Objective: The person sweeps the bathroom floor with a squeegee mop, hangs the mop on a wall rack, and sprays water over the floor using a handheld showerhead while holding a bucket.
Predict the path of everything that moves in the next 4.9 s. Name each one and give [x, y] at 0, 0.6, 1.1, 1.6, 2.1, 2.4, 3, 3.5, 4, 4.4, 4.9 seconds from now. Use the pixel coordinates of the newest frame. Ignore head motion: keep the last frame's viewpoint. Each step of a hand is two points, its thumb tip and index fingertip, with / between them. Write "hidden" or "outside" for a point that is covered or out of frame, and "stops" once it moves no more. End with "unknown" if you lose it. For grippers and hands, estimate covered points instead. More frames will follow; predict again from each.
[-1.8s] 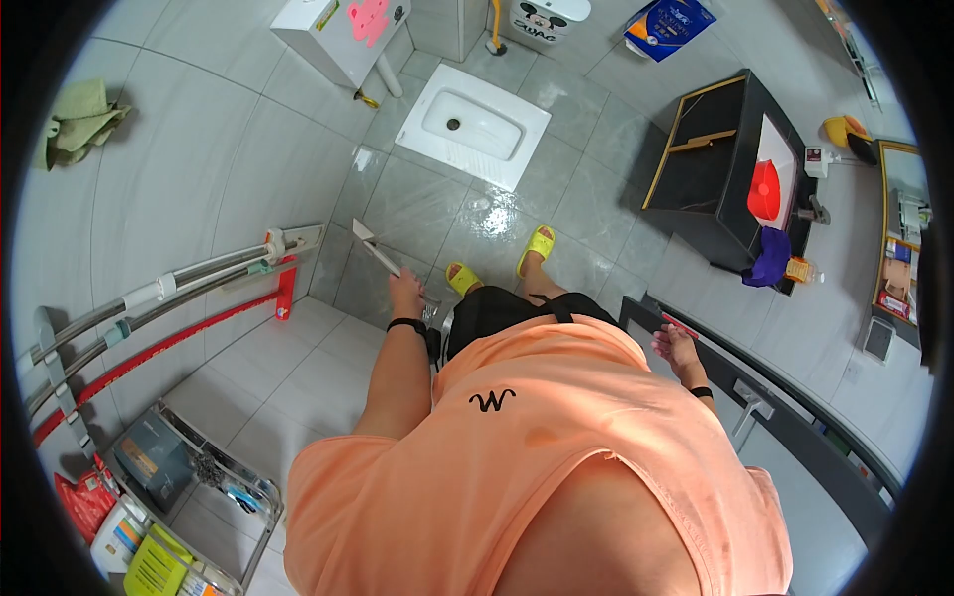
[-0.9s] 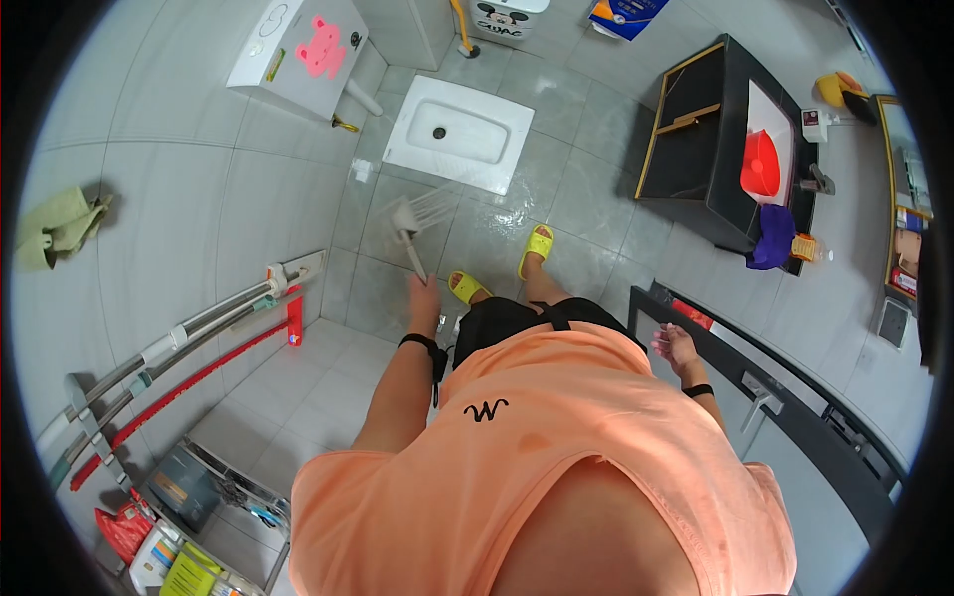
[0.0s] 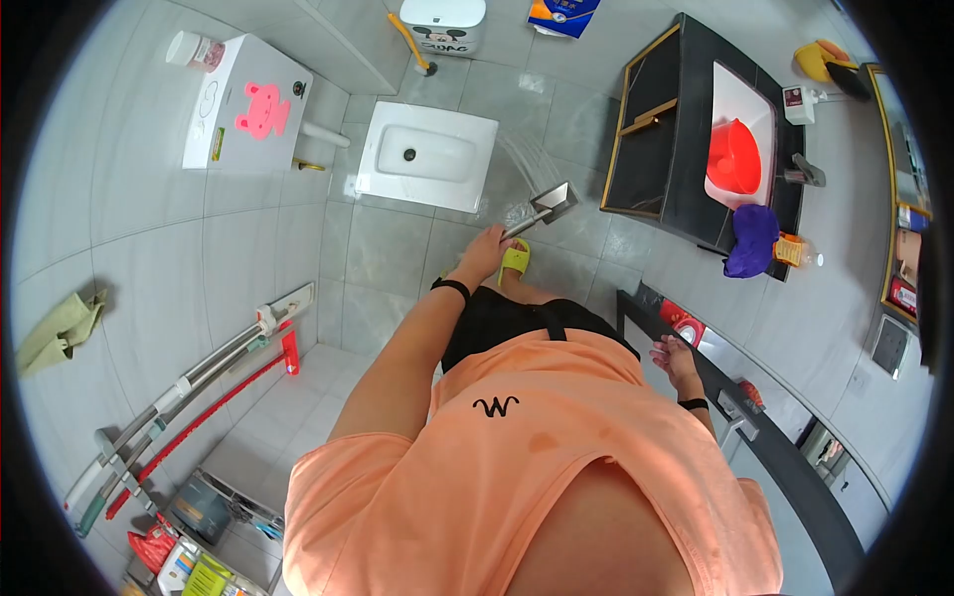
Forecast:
square metal handheld showerhead: [547, 207] [502, 148] [508, 101] [511, 48] [499, 49] [480, 55] [451, 56] [371, 52] [298, 78] [298, 74] [330, 61]
left hand: [508, 237]/[500, 229] [473, 194]/[466, 193] [472, 149]/[465, 148] [487, 95]/[478, 96] [476, 88]/[467, 91] [459, 93]/[451, 96] [432, 95]/[425, 99] [368, 93]/[363, 98] [304, 111]/[305, 117] [303, 105]/[307, 112] [330, 96]/[335, 103]
right hand: [670, 332]/[661, 334] [660, 292]/[652, 295] [631, 172]/[624, 180] [641, 100]/[636, 111] [658, 98]/[652, 108] [663, 105]/[658, 115] [657, 103]/[652, 113] [640, 101]/[636, 112] [632, 106]/[629, 116] [628, 118]/[625, 129] [629, 127]/[625, 138]

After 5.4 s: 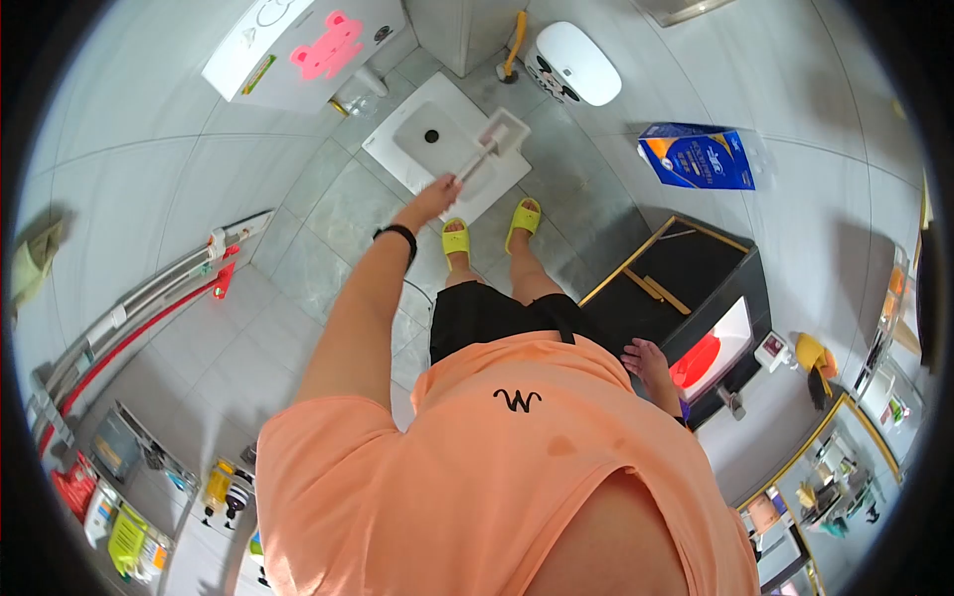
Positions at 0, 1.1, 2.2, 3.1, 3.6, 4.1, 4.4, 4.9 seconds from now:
square metal handheld showerhead: [498, 139] [456, 236] [301, 399] [299, 366] [346, 383] [366, 401] [381, 421] [413, 440]
red plastic bucket: hidden [458, 399] [458, 399] [458, 399] [465, 395] [474, 364] [487, 322] [482, 282]
left hand: [462, 181]/[457, 183] [446, 289]/[443, 284] [336, 396]/[341, 393] [463, 381]/[466, 369] [474, 376]/[478, 372] [480, 340]/[486, 337] [485, 294]/[491, 287] [452, 263]/[455, 248]
right hand: [643, 337]/[633, 336] [628, 263]/[624, 266] [288, 381]/[291, 370] [310, 363]/[311, 359] [351, 377]/[347, 376] [366, 396]/[364, 394] [382, 415]/[380, 414] [412, 434]/[410, 433]

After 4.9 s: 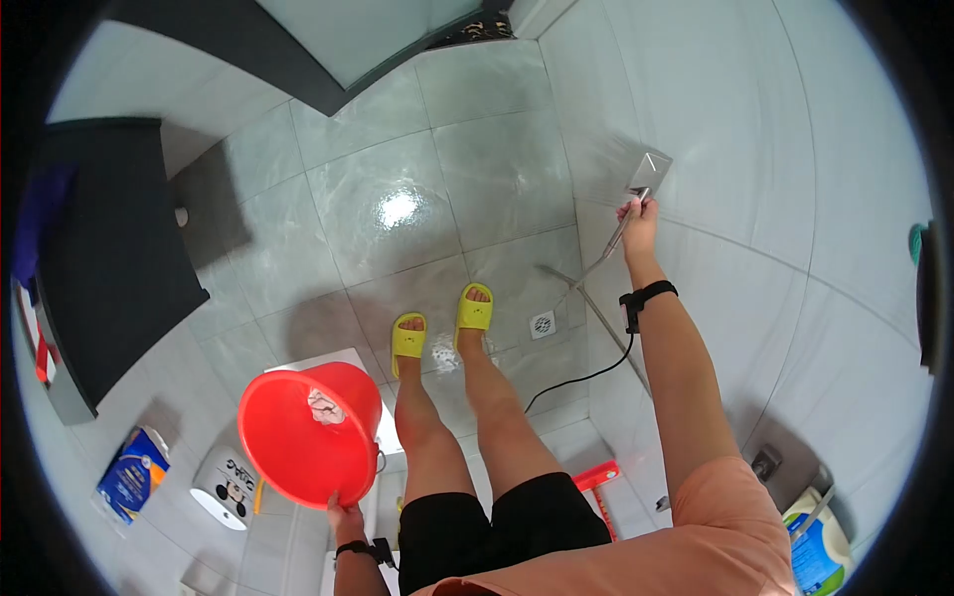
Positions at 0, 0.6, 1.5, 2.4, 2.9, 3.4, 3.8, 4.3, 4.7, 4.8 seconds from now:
square metal handheld showerhead: [645, 177] [665, 123] [657, 111] [645, 116] [647, 126] [648, 154] [561, 151] [486, 179] [455, 170] [425, 153]
red plastic bucket: [312, 432] [350, 449] [355, 447] [361, 458] [364, 464] [371, 470] [374, 470] [362, 472] [351, 467] [351, 464]
left hand: [334, 485]/[329, 478] [375, 499]/[370, 491] [382, 495]/[374, 485] [391, 499]/[383, 491] [393, 503]/[387, 495] [401, 509]/[395, 499] [404, 510]/[399, 500] [390, 511]/[385, 501] [376, 510]/[372, 500] [377, 511]/[372, 500]
right hand: [633, 193]/[635, 194] [648, 139]/[652, 143] [647, 128]/[643, 132] [638, 136]/[631, 140] [633, 150]/[626, 150] [629, 176]/[623, 175] [547, 177]/[542, 178] [499, 219]/[500, 211] [478, 221]/[485, 206] [459, 203]/[468, 185]

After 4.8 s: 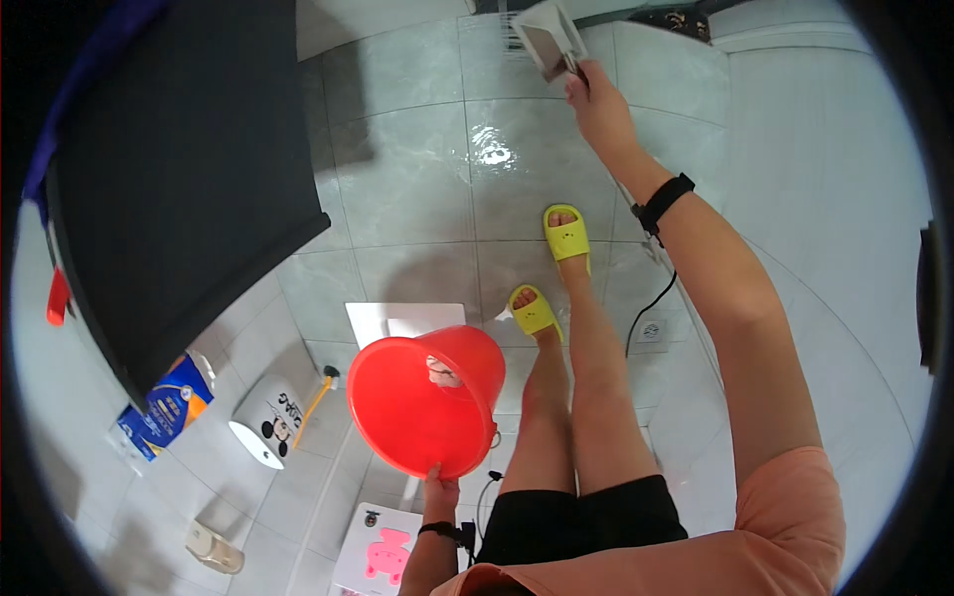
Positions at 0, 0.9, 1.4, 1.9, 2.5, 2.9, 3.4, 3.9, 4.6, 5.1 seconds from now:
square metal handheld showerhead: [550, 42] [454, 46] [411, 44] [399, 34] [391, 61] [383, 79] [408, 48] [438, 15] [430, 67] [421, 67]
red plastic bucket: [425, 399] [418, 378] [380, 370] [380, 373] [395, 372] [389, 378] [381, 387] [394, 412] [496, 460] [519, 465]
left hand: [439, 460]/[436, 450] [430, 440]/[431, 436] [389, 431]/[393, 428] [386, 432]/[394, 430] [399, 429]/[399, 424] [393, 437]/[394, 433] [390, 450]/[388, 442] [416, 468]/[414, 460] [538, 491]/[534, 488] [555, 495]/[553, 492]
right hand: [573, 72]/[577, 68] [476, 49]/[479, 49] [429, 58]/[430, 61] [415, 52]/[414, 55] [419, 71]/[418, 76] [417, 78]/[420, 81] [441, 30]/[439, 39] [451, 17]/[452, 21] [441, 70]/[445, 75] [432, 79]/[434, 82]

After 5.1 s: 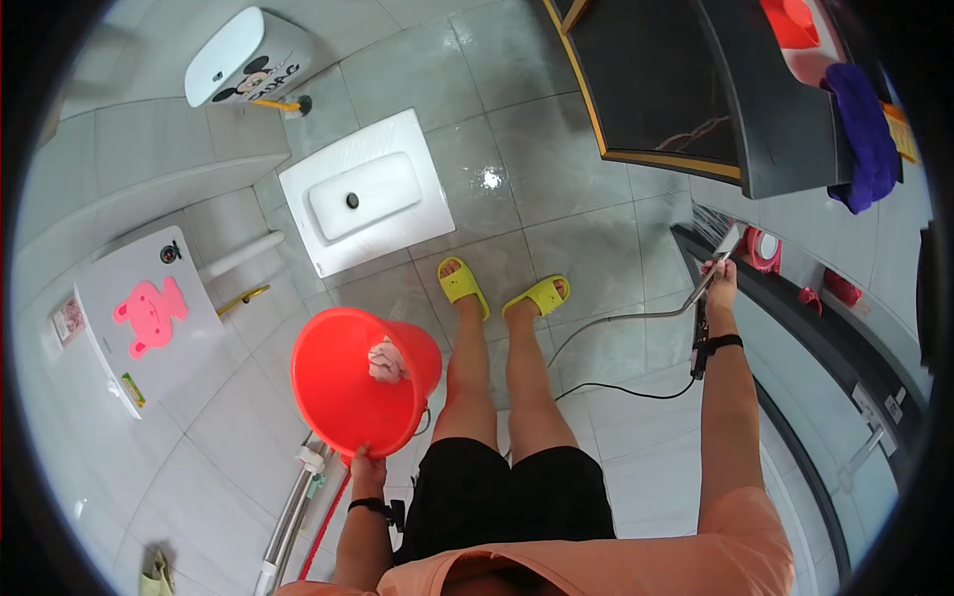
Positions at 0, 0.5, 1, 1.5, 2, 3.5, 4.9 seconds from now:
square metal handheld showerhead: [727, 246] [737, 236] [661, 199] [629, 193] [598, 204] [576, 172] [425, 12]
red plastic bucket: [362, 381] [358, 370] [345, 368] stops
left hand: [366, 436]/[360, 428] [358, 427]/[354, 418] [348, 425]/[345, 415] [346, 424]/[343, 417] [347, 420]/[345, 412] [346, 415]/[346, 409] [356, 412]/[360, 407]
right hand: [718, 254]/[714, 252] [726, 245]/[723, 244] [653, 214]/[650, 214] [621, 212]/[618, 211] [593, 223]/[590, 223] [559, 198]/[562, 196] [426, 31]/[428, 32]

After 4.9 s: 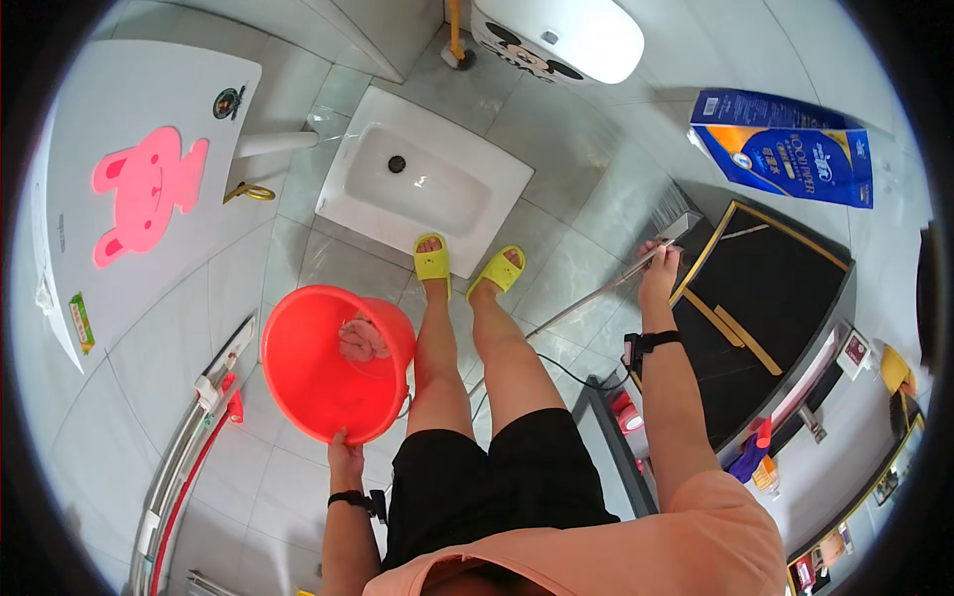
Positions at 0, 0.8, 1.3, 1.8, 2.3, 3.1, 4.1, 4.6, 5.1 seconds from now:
square metal handheld showerhead: [675, 232] [628, 215] [595, 220] [597, 257] [584, 241] [545, 213] [454, 261] [406, 320] [408, 330]
red plastic bucket: [337, 362] [324, 357] [318, 354] [318, 354] [317, 354] [309, 356] [299, 347] stops
left hand: [342, 424]/[339, 414] [329, 417]/[327, 409] [323, 413]/[321, 405] [322, 412]/[320, 405] [321, 412]/[319, 405] [315, 414]/[314, 407] [303, 406]/[298, 396] stops
right hand: [660, 242]/[659, 240] [620, 230]/[615, 227] [590, 239]/[585, 235] [590, 272]/[586, 267] [576, 260]/[572, 257] [537, 234]/[534, 229] [469, 276]/[468, 260] [430, 326]/[428, 310] [433, 337]/[435, 325]

